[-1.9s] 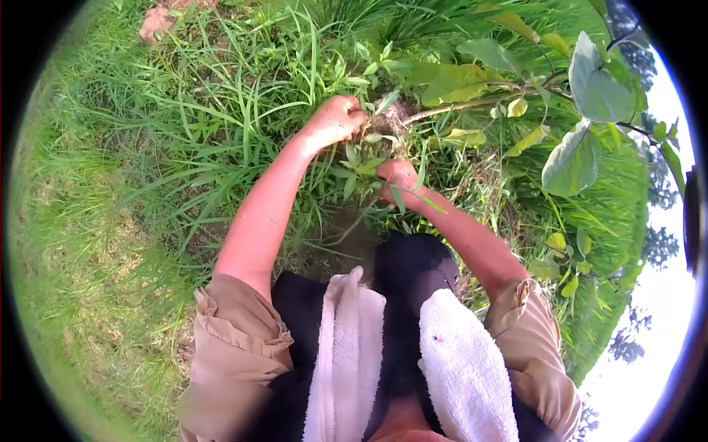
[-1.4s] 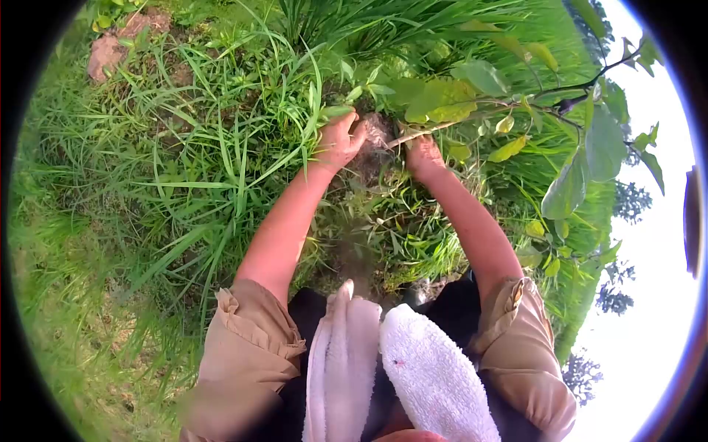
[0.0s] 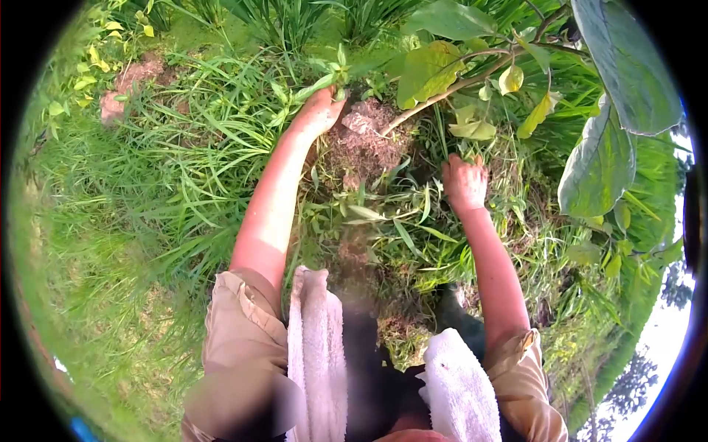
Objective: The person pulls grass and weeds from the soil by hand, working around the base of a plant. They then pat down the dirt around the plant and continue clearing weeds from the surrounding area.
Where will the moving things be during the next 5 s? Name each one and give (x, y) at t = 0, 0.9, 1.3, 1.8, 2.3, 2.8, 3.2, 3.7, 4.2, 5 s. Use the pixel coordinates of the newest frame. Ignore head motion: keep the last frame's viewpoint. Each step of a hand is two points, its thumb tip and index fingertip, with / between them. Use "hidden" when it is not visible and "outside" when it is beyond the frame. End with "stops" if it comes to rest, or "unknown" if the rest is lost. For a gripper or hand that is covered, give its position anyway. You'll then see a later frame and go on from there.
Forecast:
leafy weed sprig: (334, 73) (284, 118) hidden hidden hidden hidden hidden hidden hidden hidden
handful of pale-leaved weeds: hidden hidden hidden hidden (350, 74) (337, 75) (305, 73) (314, 103) (299, 94) (305, 85)
left hand: (347, 93)/(335, 84) (374, 82)/(378, 85) (315, 80)/(314, 64) (319, 70)/(322, 62) (322, 83)/(320, 80) (319, 95)/(316, 92) (297, 97)/(293, 93) (316, 121)/(308, 122) (290, 118)/(286, 115) (298, 101)/(292, 95)
right hand: (446, 167)/(450, 167) (426, 157)/(432, 160) stops

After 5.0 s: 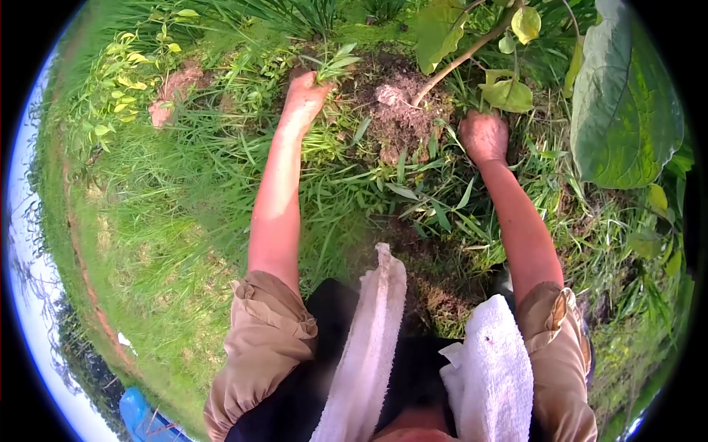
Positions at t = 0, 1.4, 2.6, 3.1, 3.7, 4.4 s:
handful of pale-leaved weeds: (331, 66) (301, 54) (414, 233) hidden hidden hidden
left hand: (327, 82)/(322, 77) (307, 89)/(305, 81) (405, 279)/(398, 270) (398, 236)/(404, 225) (377, 233)/(378, 225) (349, 212)/(351, 205)
right hand: (467, 123)/(475, 124) (466, 120)/(475, 123) (438, 159)/(430, 130) (462, 189)/(467, 183) (414, 222)/(408, 215) (391, 222)/(371, 201)

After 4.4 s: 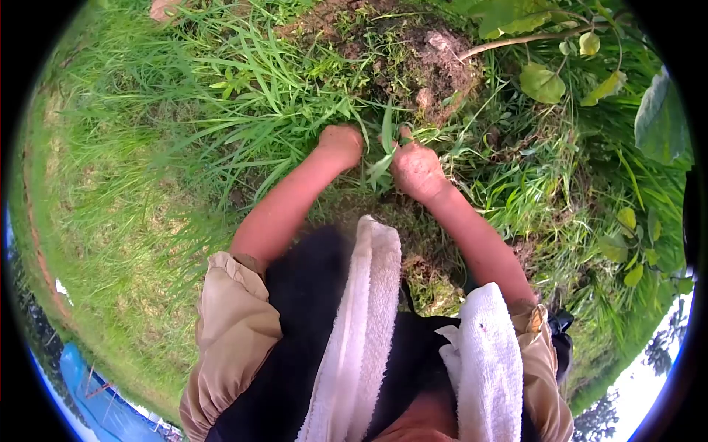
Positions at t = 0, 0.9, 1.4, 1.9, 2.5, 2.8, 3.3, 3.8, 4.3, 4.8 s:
grass clump with muddy roots: hidden (337, 162) (340, 186) (499, 145) (454, 170) (459, 155) (470, 124) (440, 66) (442, 82) (442, 82)
left hand: (350, 146)/(350, 140) (335, 214)/(338, 193) (336, 215)/(345, 204) (334, 200)/(327, 183) (320, 199)/(316, 194) (314, 216)/(313, 199) (343, 144)/(348, 141) (369, 165)/(372, 164) (350, 137)/(357, 124) (341, 79)/(339, 79)
right hand: (401, 163)/(385, 137) (332, 178)/(309, 155) (354, 204)/(354, 202) (507, 156)/(508, 144) (455, 197)/(447, 185) (330, 212)/(322, 205) (484, 145)/(482, 122) (495, 65)/(495, 65) (511, 112)/(519, 115) (502, 129)/(512, 118)

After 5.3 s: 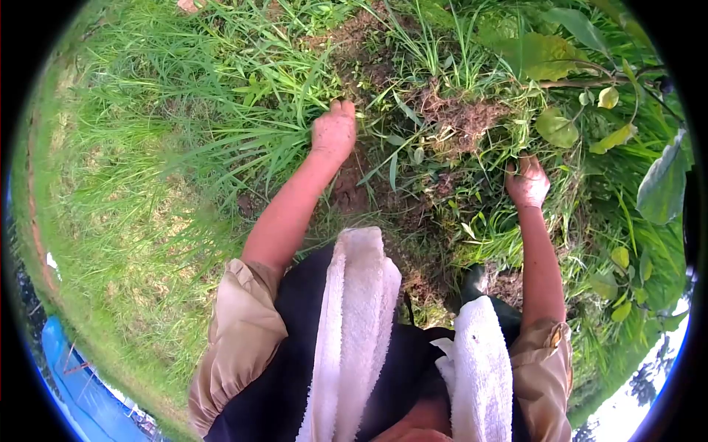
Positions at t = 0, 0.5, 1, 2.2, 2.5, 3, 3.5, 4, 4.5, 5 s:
left hand: (347, 120)/(343, 112) (391, 205)/(394, 199) (341, 124)/(339, 122) (416, 231)/(425, 224) (350, 146)/(349, 134) (334, 137)/(334, 130) (375, 197)/(381, 184) (371, 213)/(372, 205) (305, 171)/(303, 157) (310, 201)/(300, 179)

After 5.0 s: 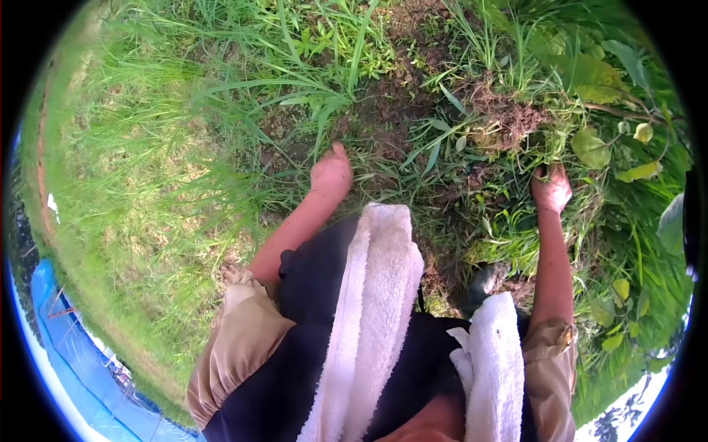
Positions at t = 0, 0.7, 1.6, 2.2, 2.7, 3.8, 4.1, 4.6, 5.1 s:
left hand: (339, 169)/(332, 145) (346, 109)/(344, 105) (363, 156)/(362, 146) (358, 107)/(359, 103) (368, 79)/(374, 67) (406, 113)/(419, 102) (363, 28)/(358, 24) (411, 110)/(426, 98) (389, 100)/(389, 88)

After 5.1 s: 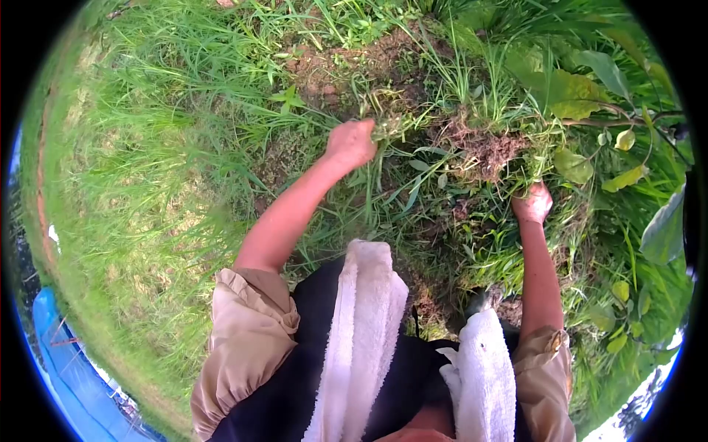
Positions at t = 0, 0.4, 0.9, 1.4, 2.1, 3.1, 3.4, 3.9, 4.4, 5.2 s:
tuft of long grass blades: hidden hidden hidden hidden hidden hidden hidden hidden (267, 198) (287, 174)
left hand: (369, 144)/(368, 131) (322, 134)/(314, 108) (334, 126)/(335, 102) (330, 130)/(330, 115) (297, 142)/(290, 123) (255, 165)/(250, 160) (266, 184)/(257, 176) (251, 183)/(243, 162) (244, 168)/(240, 163) (257, 147)/(266, 141)

